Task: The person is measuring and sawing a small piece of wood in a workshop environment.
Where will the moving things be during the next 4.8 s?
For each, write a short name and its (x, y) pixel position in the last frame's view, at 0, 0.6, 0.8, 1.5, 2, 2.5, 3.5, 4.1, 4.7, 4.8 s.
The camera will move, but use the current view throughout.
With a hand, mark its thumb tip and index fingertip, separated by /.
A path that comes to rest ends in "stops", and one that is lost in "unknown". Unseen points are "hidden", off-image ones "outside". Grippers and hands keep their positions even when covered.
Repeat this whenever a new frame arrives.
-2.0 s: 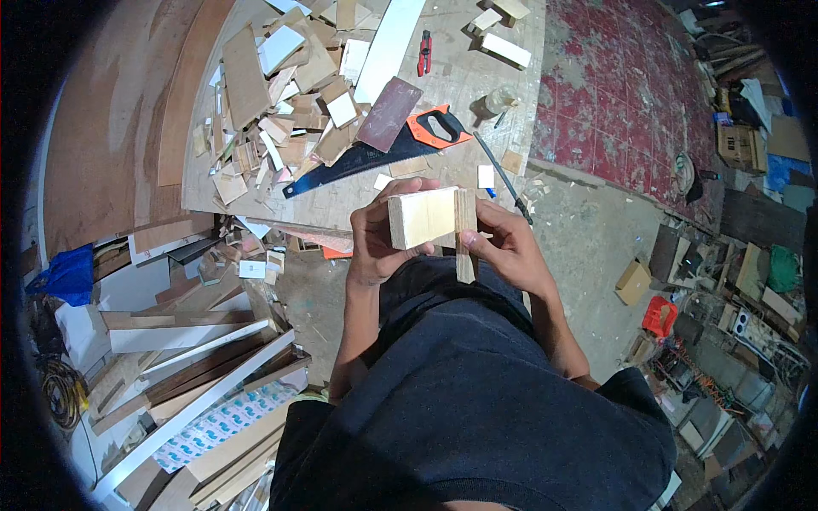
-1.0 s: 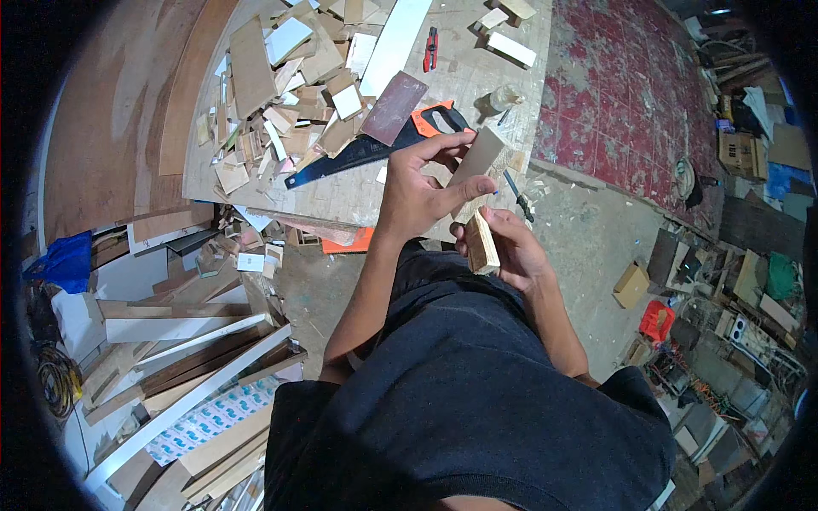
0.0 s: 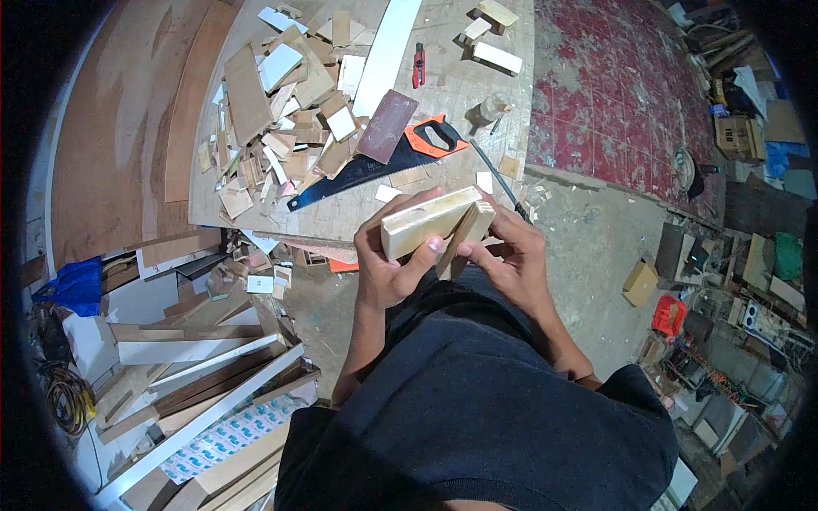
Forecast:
narrow plywood strip: (465, 238) (475, 237) (465, 241) (462, 245) (457, 226) (442, 204) stops
left hand: (440, 240)/(434, 193) (438, 246)/(429, 209) (430, 248)/(422, 212) (436, 248)/(429, 216) (431, 228)/(427, 206) (434, 206)/(429, 205) stops
right hand: (463, 243)/(469, 197) (466, 247)/(476, 190) (467, 257)/(472, 201) (473, 261)/(469, 221) (462, 241)/(458, 212) (446, 209)/(444, 207) stops

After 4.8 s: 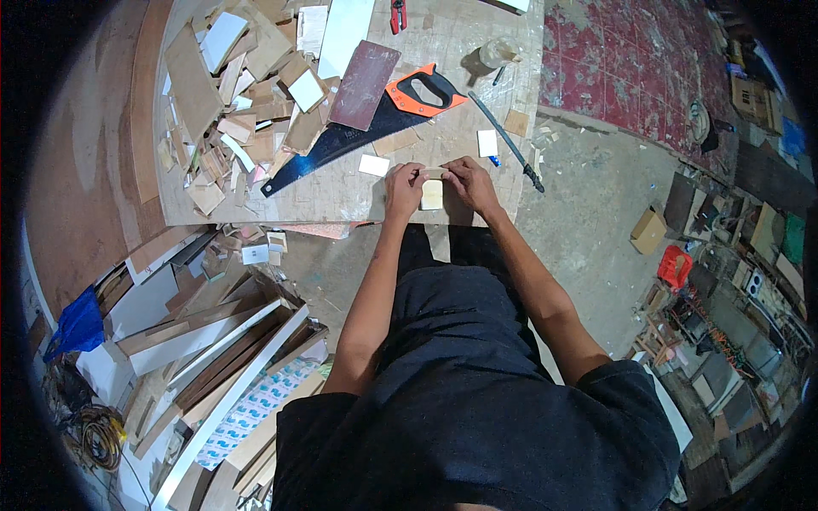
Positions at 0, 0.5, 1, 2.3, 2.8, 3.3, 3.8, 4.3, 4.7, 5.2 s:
thin hacksaw blade with taped grip: (506, 138) (506, 138) (505, 139) (442, 189) stops
left hand: (426, 175)/(421, 168) (426, 175)/(421, 167) (426, 174)/(420, 168) (426, 178)/(424, 168) (428, 176)/(425, 167) (425, 176)/(430, 170) (428, 176)/(434, 168) stops
right hand: (447, 174)/(445, 167) (446, 173)/(445, 164) (523, 155)/(534, 147) (440, 202)/(436, 207) (443, 204)/(434, 214) (440, 200)/(434, 206) stops

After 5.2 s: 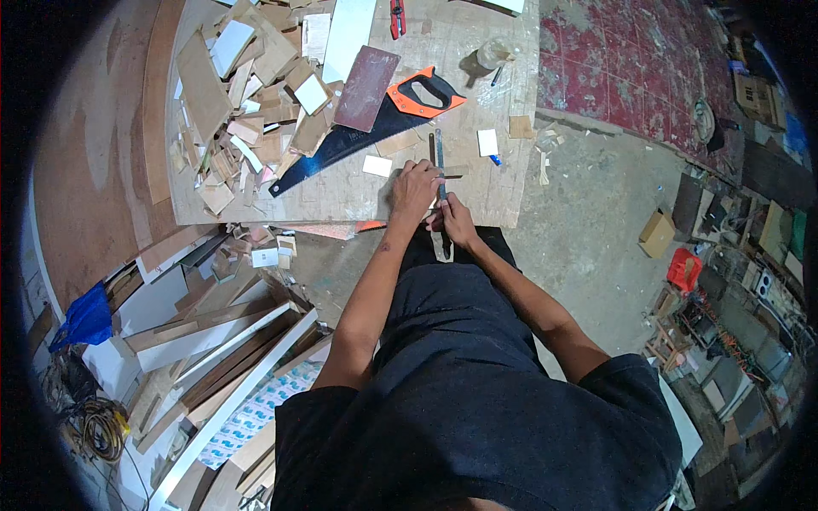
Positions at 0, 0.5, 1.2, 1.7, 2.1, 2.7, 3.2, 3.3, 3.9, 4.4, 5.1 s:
black pen: (496, 77) (496, 77) (511, 78) (512, 167) (476, 170) (469, 172) (467, 174) (469, 175) (464, 175) (466, 169) (492, 121)
right hand: (442, 199)/(438, 206) (475, 173)/(478, 187) (509, 89)/(516, 92) (490, 157)/(491, 157) (460, 165)/(457, 169) (454, 171)/(457, 173) (453, 172)/(457, 174) (454, 175)/(457, 176) (453, 179)/(458, 180) (455, 174)/(459, 176) (489, 141)/(500, 130)

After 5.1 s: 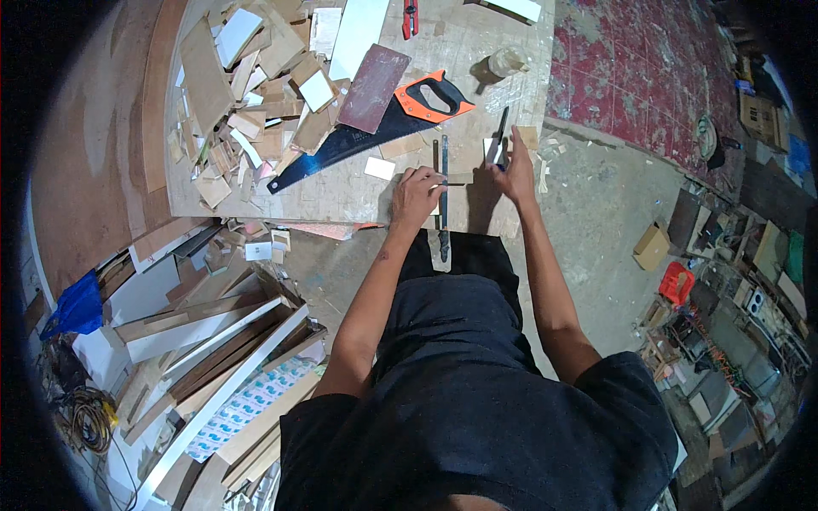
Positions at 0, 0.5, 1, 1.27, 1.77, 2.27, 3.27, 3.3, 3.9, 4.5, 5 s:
narrow plywood strip: (449, 179) (453, 183) (446, 177) (435, 189) (410, 220) (371, 243) (349, 259) (350, 258) (338, 263) (461, 232) (531, 170)
thin hacksaw blade with taped grip: (444, 198) (446, 193) (499, 192) (468, 159) (458, 154) (447, 163) stops
hand saw with orange and black handle: (378, 130) (378, 130) (378, 130) (378, 130) (378, 130) (367, 132) (390, 144) (389, 144) (389, 165) (772, 219) (655, 205)
left hand: (444, 190)/(443, 180) (435, 183)/(439, 178) (437, 187)/(436, 176) (421, 210)/(421, 198) (393, 245)/(384, 222) (349, 261)/(355, 242) (343, 290)/(338, 259) (342, 289)/(338, 258) (325, 287)/(328, 259) (444, 243)/(444, 227) (529, 173)/(525, 162)
right hand: (493, 150)/(506, 139) (438, 213)/(445, 212) (482, 202)/(482, 201) (435, 194)/(431, 192) (441, 171)/(450, 170) (447, 114)/(454, 89) (462, 120)/(465, 125) (462, 122)/(465, 128) (493, 153)/(499, 136) (708, 322)/(719, 304) (650, 244)/(655, 245)

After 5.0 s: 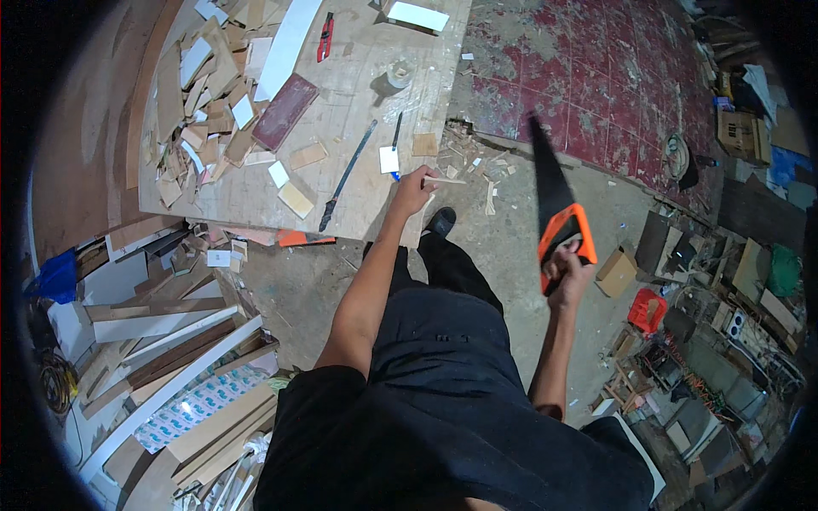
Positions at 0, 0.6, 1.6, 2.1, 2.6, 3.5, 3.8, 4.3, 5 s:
narrow plywood strip: (440, 180) (431, 143) (434, 153) (435, 153) (437, 152) (441, 155) (449, 155) (446, 145) (447, 148)
hand saw with orange and black handle: (555, 198) (494, 187) (464, 139) (453, 133) (452, 137) (480, 112) (493, 140) (470, 123) (476, 129)
left hand: (437, 184)/(434, 173) (422, 142)/(421, 134) (433, 153)/(431, 145) (434, 154)/(433, 148) (433, 151)/(434, 148) (429, 149)/(432, 145) (432, 149)/(435, 145) (434, 117)/(432, 114) (428, 122)/(428, 111)
right hand: (563, 248)/(571, 249) (512, 242)/(519, 249) (463, 201)/(472, 202) (452, 201)/(458, 201) (448, 206)/(455, 207) (479, 184)/(485, 188) (468, 153)/(475, 156) (450, 152)/(457, 156) (469, 153)/(471, 160)

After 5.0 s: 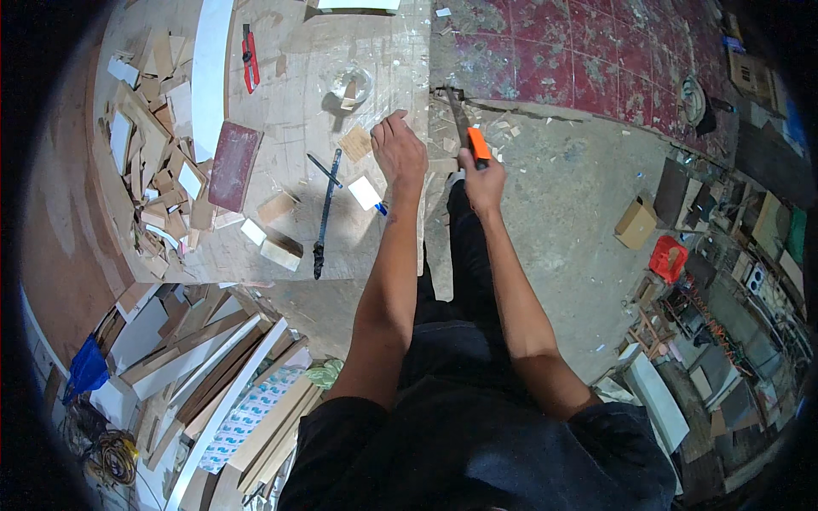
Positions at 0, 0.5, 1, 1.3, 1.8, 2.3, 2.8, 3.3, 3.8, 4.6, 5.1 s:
hand saw with orange and black handle: (469, 134) (468, 165) (444, 168) (442, 168) (441, 161) (445, 166) (441, 168) stops
right hand: (464, 153)/(467, 159) (505, 219)/(498, 243) (462, 221)/(457, 239) (452, 221)/(449, 231) (446, 195)/(447, 212) (444, 211)/(445, 214) (439, 214)/(444, 214) (452, 223)/(454, 230) (453, 229)/(453, 234) (443, 233)/(447, 237) (447, 233)/(449, 238)

